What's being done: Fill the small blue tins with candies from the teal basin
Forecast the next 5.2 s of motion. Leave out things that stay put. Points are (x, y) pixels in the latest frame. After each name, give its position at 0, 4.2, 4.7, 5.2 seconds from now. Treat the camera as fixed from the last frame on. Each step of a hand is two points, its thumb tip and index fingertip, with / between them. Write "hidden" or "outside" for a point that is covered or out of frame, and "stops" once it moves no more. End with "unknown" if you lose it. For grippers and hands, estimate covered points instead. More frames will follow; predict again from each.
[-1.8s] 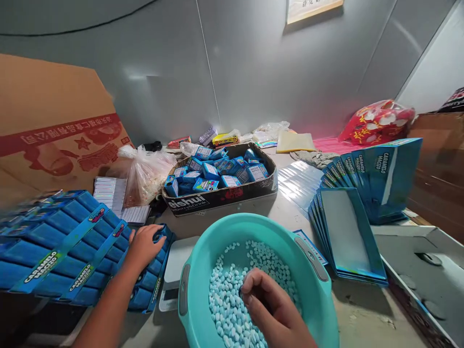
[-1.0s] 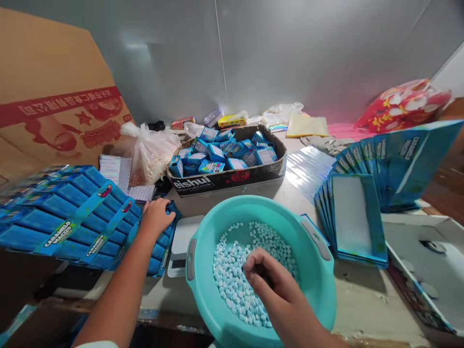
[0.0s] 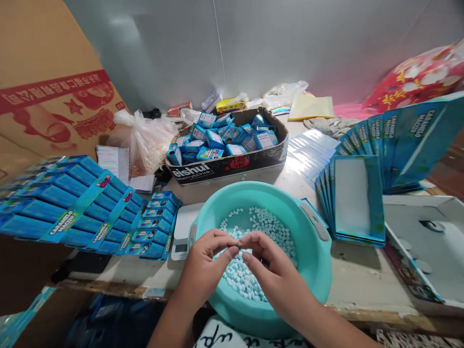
few small metal lids: (433, 226) outside outside hidden
right hand: (242, 251)/(241, 247) (422, 221)/(431, 225) (424, 228)/(429, 229) (385, 228)/(372, 217)

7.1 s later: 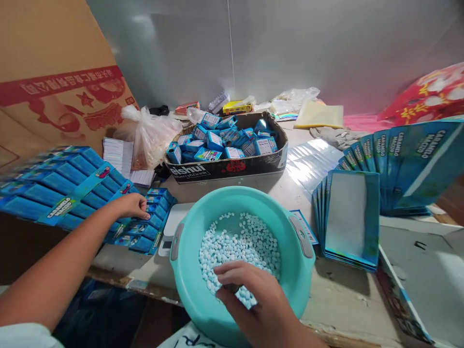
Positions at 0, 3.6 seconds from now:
right hand: (221, 293)/(218, 285) (237, 292)/(230, 287)

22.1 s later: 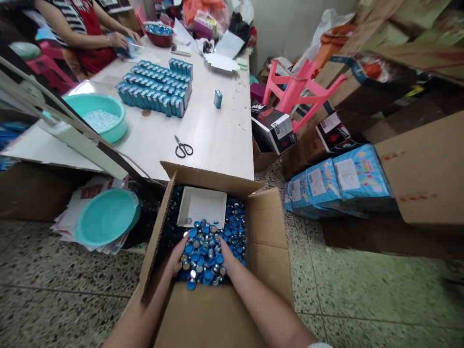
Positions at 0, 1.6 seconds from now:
right hand: (213, 233)/(204, 237) (206, 240)/(205, 241)

